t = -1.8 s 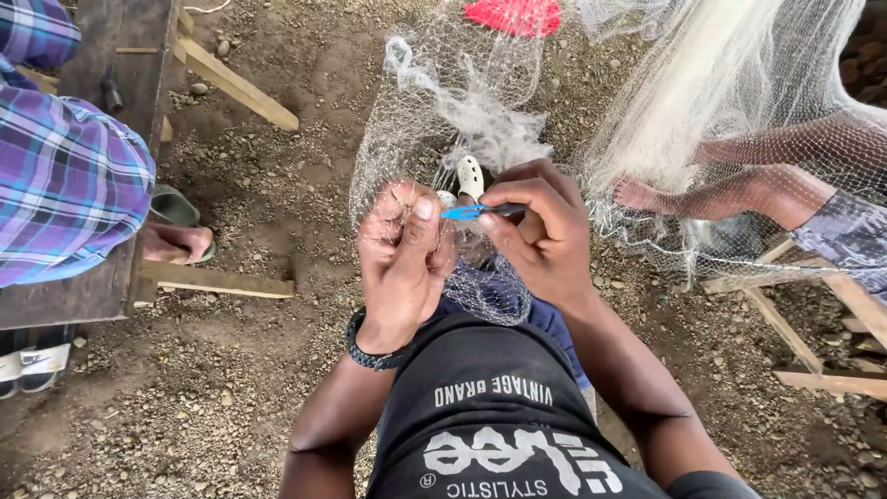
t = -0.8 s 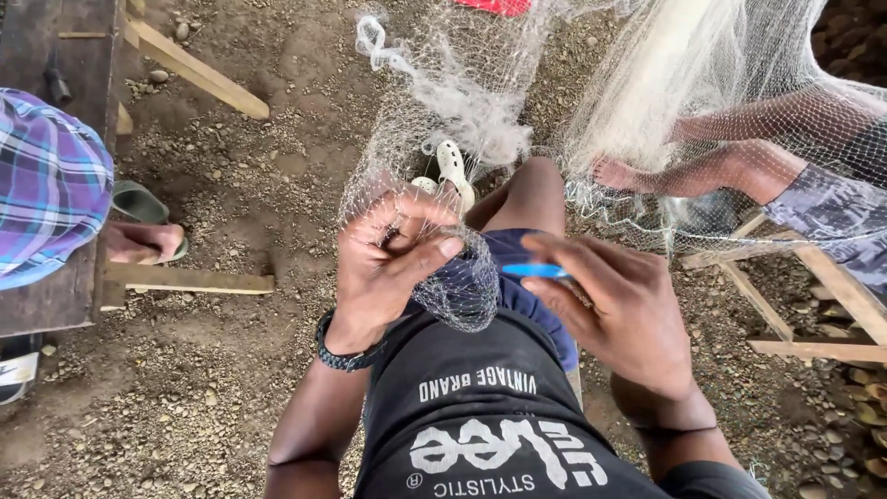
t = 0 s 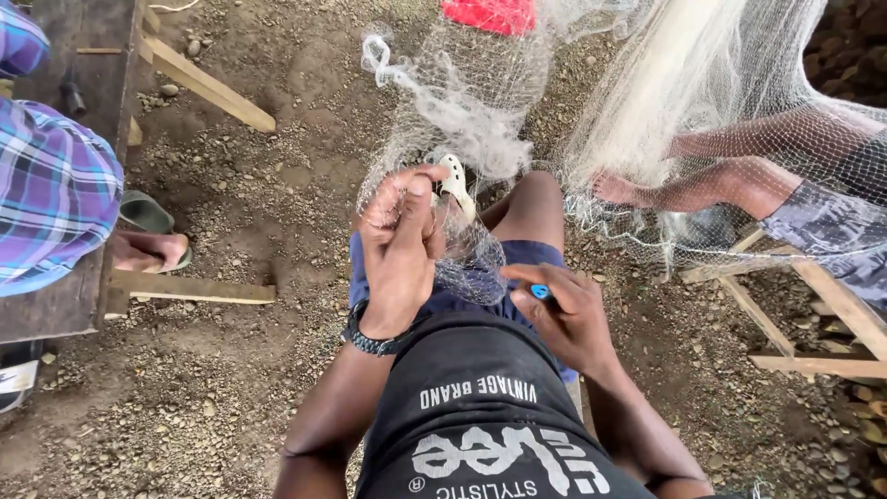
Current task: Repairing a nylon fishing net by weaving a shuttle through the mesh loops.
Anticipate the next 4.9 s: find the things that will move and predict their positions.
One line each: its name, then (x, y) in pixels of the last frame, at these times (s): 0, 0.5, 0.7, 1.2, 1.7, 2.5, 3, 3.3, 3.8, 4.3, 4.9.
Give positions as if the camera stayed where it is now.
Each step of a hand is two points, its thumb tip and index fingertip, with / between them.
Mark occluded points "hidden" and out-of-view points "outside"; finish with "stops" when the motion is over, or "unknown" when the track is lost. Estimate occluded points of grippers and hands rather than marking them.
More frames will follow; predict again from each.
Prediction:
blue netting shuttle: (541, 292) (538, 299) (538, 299) (531, 299) (526, 298) (519, 299) (531, 218) (449, 179) (456, 193) (471, 202) (509, 216)
white nylon fishing net: (437, 159) (447, 158) (450, 159) (467, 167) (472, 169) (474, 172) (448, 161) (434, 149) (440, 153) (450, 162) (465, 176)
left hand: (419, 185)/(438, 167) (420, 185)/(451, 162) (425, 180)/(457, 156) (426, 179)/(481, 172) (420, 185)/(471, 177) (418, 189)/(471, 197) (386, 189)/(444, 186) (370, 185)/(425, 185) (381, 186)/(433, 191) (390, 191)/(445, 197) (408, 198)/(467, 184)
right hand: (517, 292)/(505, 274) (517, 293)/(506, 280) (515, 292)/(502, 279) (510, 295)/(498, 278) (506, 293)/(494, 276) (502, 296)/(490, 278) (545, 226)/(518, 217) (472, 185)/(456, 185) (470, 200)/(457, 201) (485, 206)/(474, 207) (520, 215)/(505, 215)

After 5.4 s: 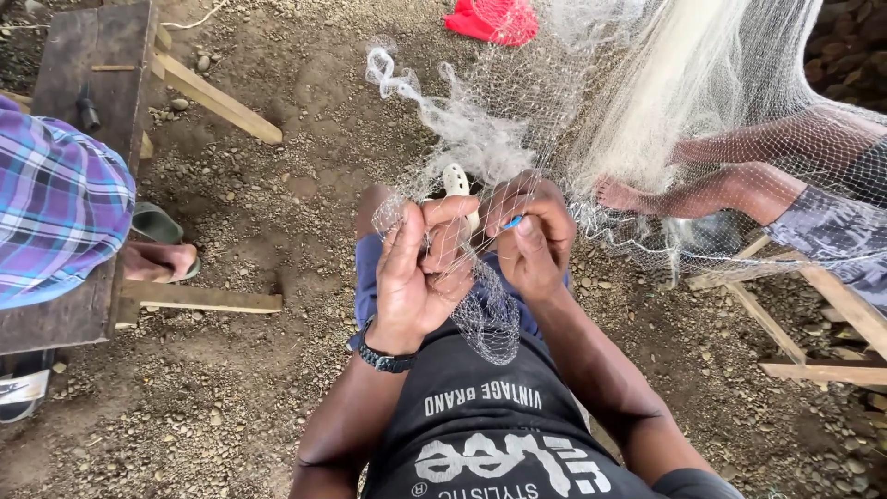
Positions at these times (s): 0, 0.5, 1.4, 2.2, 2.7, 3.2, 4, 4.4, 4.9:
blue netting shuttle: (513, 223) (510, 224) (503, 227) (493, 207) (494, 204) (742, 293) (558, 266) (548, 252) (468, 241)
white nylon fishing net: (464, 180) (468, 183) (471, 187) (464, 181) (432, 162) (436, 166) (413, 163) (414, 160) (417, 135)
left hand: (409, 211)/(471, 198) (414, 208)/(475, 197) (421, 212)/(483, 221) (428, 214)/(476, 200) (466, 211)/(464, 192) (436, 231)/(455, 224) (418, 212)/(431, 193) (421, 218)/(433, 199) (416, 175)/(426, 163)
right hand: (521, 220)/(505, 223) (522, 232)/(510, 232) (516, 229)/(508, 228) (533, 213)/(509, 193) (501, 193)/(486, 189) (754, 307)/(755, 283) (561, 275)/(539, 267) (551, 256)/(530, 253) (445, 249)/(441, 222)

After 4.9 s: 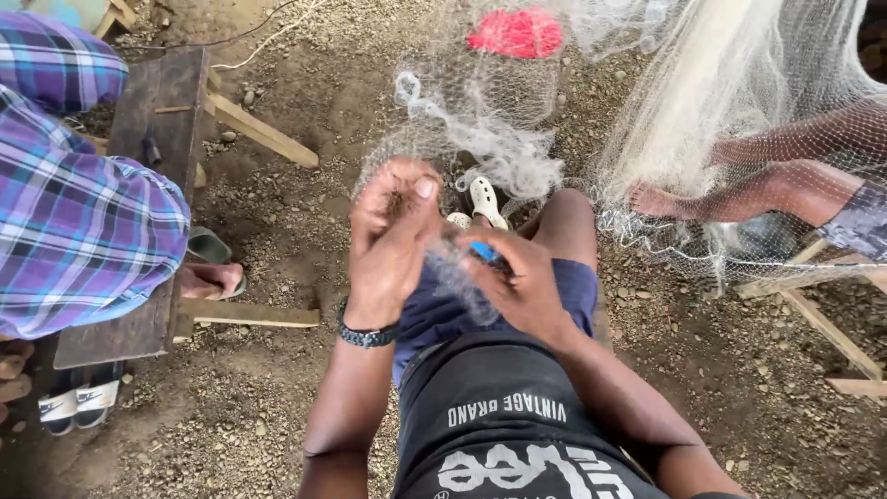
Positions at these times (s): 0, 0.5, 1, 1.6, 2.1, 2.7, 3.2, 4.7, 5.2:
blue netting shuttle: (484, 251) (510, 254) (519, 223) (492, 358) (472, 227) (655, 343) (525, 259) (465, 331) (533, 172)
white nylon fishing net: (430, 152) (447, 158) (402, 156) (445, 171) (445, 180) (427, 180) (424, 186) (416, 182) (421, 177)
left hand: (429, 189)/(437, 178) (453, 198)/(459, 186) (397, 195)/(400, 191) (465, 231)/(470, 220) (447, 233)/(460, 231) (464, 236)/(465, 217) (466, 238)/(466, 229) (462, 251)/(474, 245) (457, 226)/(452, 219)
right hand: (461, 259)/(456, 233) (497, 249)/(485, 241) (521, 236)/(498, 209) (512, 337)/(480, 324) (488, 224)/(476, 224) (665, 359)/(657, 332) (498, 262)/(481, 249) (481, 348)/(454, 291) (532, 172)/(508, 167)

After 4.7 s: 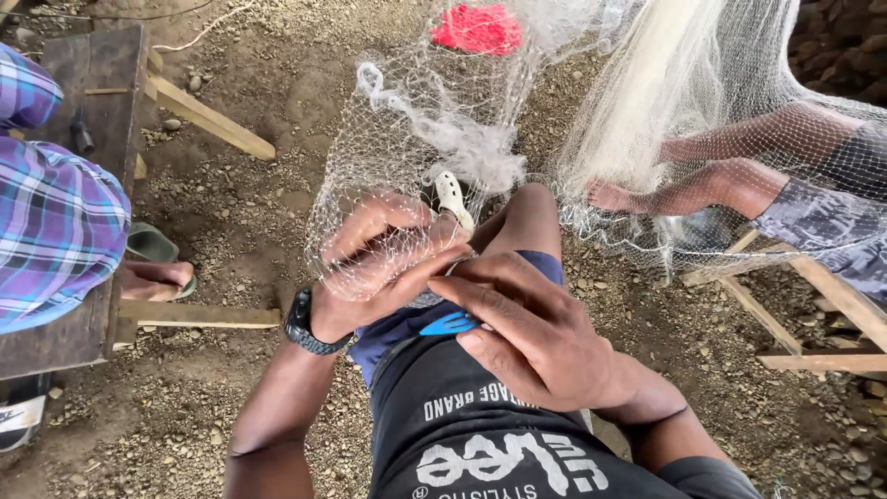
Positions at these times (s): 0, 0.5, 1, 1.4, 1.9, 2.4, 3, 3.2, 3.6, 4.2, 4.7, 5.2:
blue netting shuttle: (455, 324) (514, 164) (470, 192) (467, 185) (581, 275) (480, 315) (573, 239) (574, 235) (539, 228) (584, 199) (455, 264) (458, 271)
white nylon fishing net: (395, 173) (403, 167) (415, 167) (423, 159) (430, 170) (446, 178) (402, 171) (387, 165) (392, 161) (393, 178) (410, 191) (458, 215)
left hand: (442, 244)/(457, 237) (441, 219)/(436, 211) (456, 226)/(447, 210) (470, 222)/(464, 198) (459, 218)/(450, 242) (471, 241)/(472, 241) (423, 211)/(426, 196) (415, 206)/(408, 188) (398, 208)/(394, 195) (412, 238)/(409, 203) (412, 260)/(411, 225) (343, 259)/(460, 248)
right hand: (472, 341)/(442, 284) (513, 164)/(490, 158) (471, 210)/(466, 179) (476, 214)/(459, 212) (583, 287)/(557, 248) (471, 288)/(456, 278) (566, 230)/(544, 210) (569, 233)/(559, 219) (540, 233)/(532, 226) (588, 206)/(571, 196) (469, 250)/(459, 232) (475, 260)/(458, 257)

